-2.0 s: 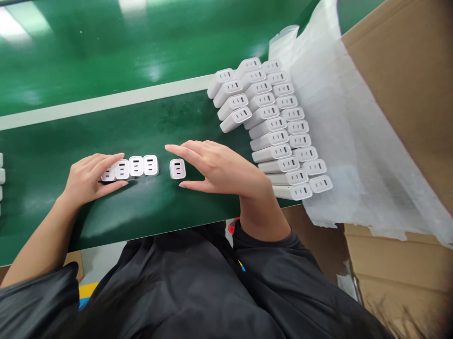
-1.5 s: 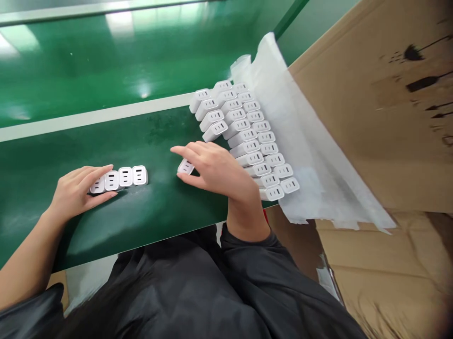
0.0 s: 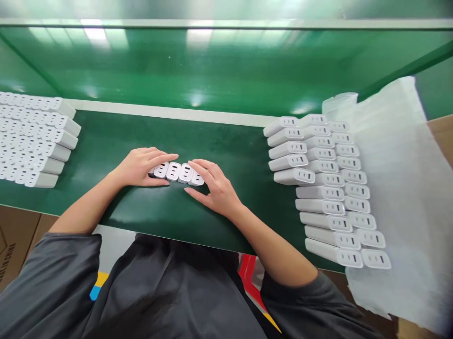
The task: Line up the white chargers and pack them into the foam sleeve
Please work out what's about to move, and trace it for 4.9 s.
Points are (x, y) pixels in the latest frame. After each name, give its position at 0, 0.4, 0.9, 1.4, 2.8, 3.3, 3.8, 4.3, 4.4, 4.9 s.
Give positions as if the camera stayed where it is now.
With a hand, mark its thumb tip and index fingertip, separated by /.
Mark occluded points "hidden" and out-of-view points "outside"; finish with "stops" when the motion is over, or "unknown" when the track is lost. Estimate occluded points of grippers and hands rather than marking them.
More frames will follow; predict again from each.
white charger: (173, 170) (174, 171) (175, 172) (175, 172) (181, 181) (188, 175) (290, 195) (296, 190) stops
white charger: (186, 173) (186, 174) (186, 174) (186, 173) (193, 182) stops
white charger: (198, 177) (197, 178) (197, 178) (196, 177) (204, 184) (209, 182) stops
white charger: (161, 169) (161, 169) (162, 170) (162, 170) (168, 178) (167, 177) (176, 181) (182, 185) stops
white charger: (152, 170) (149, 168) (150, 166) (150, 167) (156, 177) (155, 177) (164, 182) (170, 187) (169, 187) (167, 184)
left hand: (169, 182)/(175, 158) (162, 182)/(171, 151) (152, 181)/(161, 156) (158, 182)/(161, 162) (169, 191)/(170, 171) (169, 190)/(169, 171) (178, 191)/(178, 174) (183, 197)/(187, 175) (183, 198)/(188, 175) (180, 193)/(185, 169)
right hand: (188, 187)/(187, 163) (188, 187)/(185, 165) (188, 188)/(186, 162) (180, 188)/(180, 161) (180, 191)/(180, 165) (187, 184)/(194, 155) (281, 195)/(305, 182) (279, 188)/(317, 179) (282, 188)/(320, 178) (198, 191)/(195, 169)

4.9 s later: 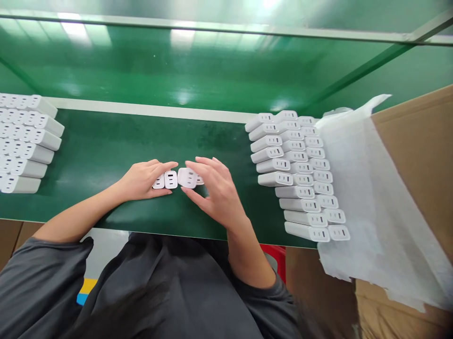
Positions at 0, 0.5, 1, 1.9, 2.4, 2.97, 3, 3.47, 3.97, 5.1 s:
white charger: (187, 177) (271, 196) (273, 191) (260, 199) hidden hidden hidden hidden hidden hidden
white charger: (200, 178) (200, 178) (200, 178) (169, 188) (130, 117) (83, 126) (83, 126) (84, 126) (79, 133) hidden
white charger: (171, 179) (171, 178) (172, 177) (162, 183) (124, 113) (73, 123) (74, 122) (72, 120) (64, 118) (68, 122)
white charger: (159, 181) (159, 180) (161, 180) (153, 182) (115, 110) (63, 119) (64, 119) (60, 117) (51, 116) hidden
left hand: (171, 189)/(175, 165) (172, 189)/(174, 166) (173, 186)/(176, 165) (168, 186)/(168, 146) (146, 151)/(141, 155) (150, 154)/(148, 143) (151, 155)/(149, 143) (149, 154)/(150, 148) (148, 157)/(156, 148) (148, 157)/(155, 143)
right hand: (188, 185)/(185, 163) (262, 195)/(280, 190) (262, 190)/(275, 181) (156, 192)/(154, 168) (109, 114)/(111, 98) (52, 113)/(57, 107) (54, 112)/(58, 107) (68, 119)/(70, 110) (58, 117)/(65, 108) (57, 120)/(65, 121)

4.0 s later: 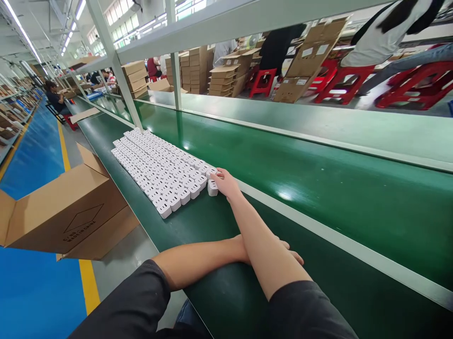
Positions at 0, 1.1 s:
right hand: (211, 173)/(215, 168) (210, 176)/(212, 177)

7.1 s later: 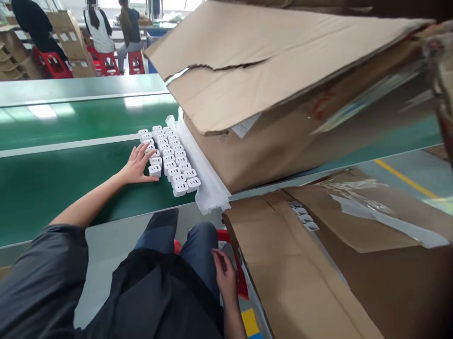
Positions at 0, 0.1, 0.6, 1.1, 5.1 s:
left hand: (157, 182)/(155, 153) (158, 181)/(157, 152) (150, 160)/(146, 145) (150, 160)/(149, 149) unknown
right hand: (211, 249)/(203, 246) (197, 242)/(191, 238) (158, 172)/(153, 158) (159, 178)/(152, 153) unknown

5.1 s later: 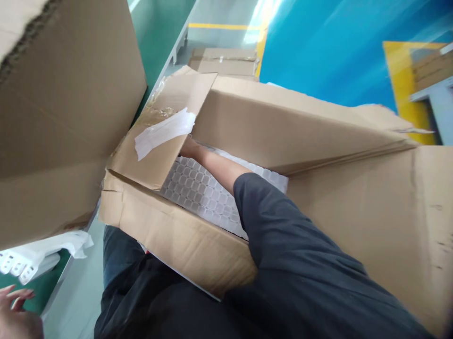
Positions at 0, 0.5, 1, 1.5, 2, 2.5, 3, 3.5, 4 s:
row of four white chargers: hidden (35, 264) (35, 264) (35, 264) (20, 288) (29, 280) (33, 278) (34, 277) outside

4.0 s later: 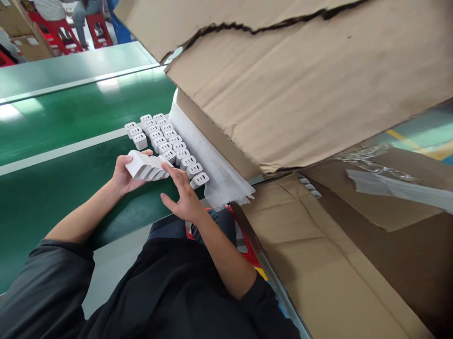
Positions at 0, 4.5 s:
left hand: (133, 154)/(157, 154) (136, 130)/(137, 125)

